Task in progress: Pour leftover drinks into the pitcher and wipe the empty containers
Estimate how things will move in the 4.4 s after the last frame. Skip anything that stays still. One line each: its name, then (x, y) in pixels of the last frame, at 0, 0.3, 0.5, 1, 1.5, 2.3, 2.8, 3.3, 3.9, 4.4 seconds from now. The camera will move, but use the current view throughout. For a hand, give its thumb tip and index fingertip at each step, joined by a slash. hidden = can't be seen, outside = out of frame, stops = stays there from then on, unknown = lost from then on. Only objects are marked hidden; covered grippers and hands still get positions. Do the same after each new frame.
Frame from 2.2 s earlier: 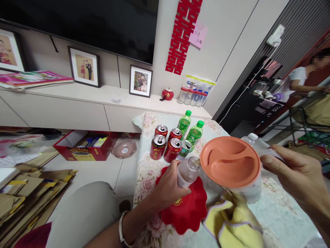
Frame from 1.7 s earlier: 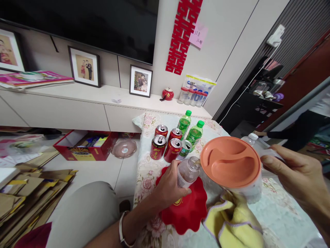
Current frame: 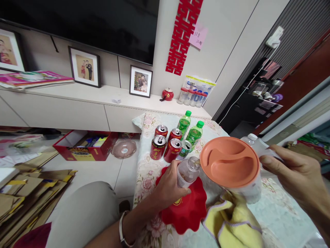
right hand: (255, 157)/(264, 167) (256, 157)/(265, 167) (255, 157)/(264, 166) (255, 157)/(262, 165) (256, 157)/(265, 167) (255, 156)/(262, 165) (255, 156)/(258, 162) (255, 157)/(256, 160) (256, 157)/(258, 161) (255, 157)/(258, 162)

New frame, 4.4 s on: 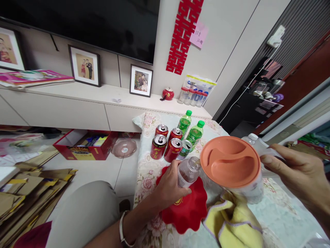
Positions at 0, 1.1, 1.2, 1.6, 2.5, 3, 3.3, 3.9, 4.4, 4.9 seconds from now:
right hand: (256, 157)/(259, 162) (256, 156)/(268, 168) (255, 156)/(269, 169) (255, 156)/(267, 168) (256, 156)/(268, 168) (256, 156)/(268, 169) (256, 156)/(270, 169) (256, 156)/(268, 168) (256, 156)/(271, 170) (256, 156)/(271, 170)

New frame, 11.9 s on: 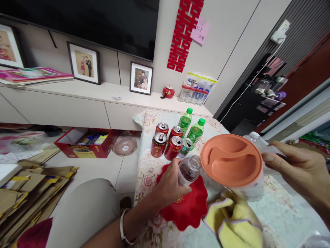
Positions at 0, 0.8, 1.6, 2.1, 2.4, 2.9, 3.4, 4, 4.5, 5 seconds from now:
clear pitcher with orange lid: (232, 169) (230, 170) (226, 151) (219, 153) (225, 151) stops
small clear plastic bottle with white label: (189, 171) (189, 171) (186, 171) (185, 171) (185, 170) (186, 170) (188, 174) (186, 175) stops
white bottle cap: hidden hidden (232, 187) (232, 187) (232, 187) (232, 187) (247, 188) (212, 167) (212, 162) (203, 166)
left hand: (188, 189)/(186, 166) (187, 189)/(185, 166) (186, 187)/(184, 165) (187, 186)/(184, 165) (190, 185)/(183, 164) (190, 187)/(183, 163) (195, 189)/(186, 168) (191, 187)/(184, 167) stops
right hand: (260, 157)/(270, 166) (254, 155)/(257, 162) (253, 144)/(251, 158) (236, 146)/(231, 144) (240, 159)/(237, 157) (232, 187)/(231, 180) (244, 188)/(239, 181) (210, 173)/(203, 162) (205, 169)/(198, 156) (200, 170)/(192, 166)

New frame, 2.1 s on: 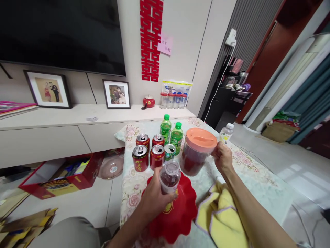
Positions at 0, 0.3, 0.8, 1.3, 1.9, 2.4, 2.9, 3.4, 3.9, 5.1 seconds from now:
small clear plastic bottle with white label: (170, 178) (170, 177) (170, 177) (173, 181) (172, 182) (172, 182) (172, 184) stops
white bottle cap: (220, 180) (220, 180) (220, 180) (233, 177) (189, 168) (185, 163) (179, 170) stops
left hand: (174, 194)/(168, 172) (176, 191)/(167, 172) (176, 193)/(167, 170) (181, 194)/(170, 174) (178, 193)/(169, 174) (178, 193)/(170, 174) (177, 195)/(170, 176) (180, 196)/(171, 173) (179, 195)/(171, 175) (180, 193)/(171, 175)
right hand: (214, 141)/(211, 139) (221, 152)/(219, 150) (221, 180)/(220, 173) (229, 178)/(226, 172) (189, 174)/(182, 165) (182, 172)/(174, 161) (178, 174)/(170, 172) (178, 178)/(172, 177) (180, 177)/(164, 173) (179, 176)/(167, 170)

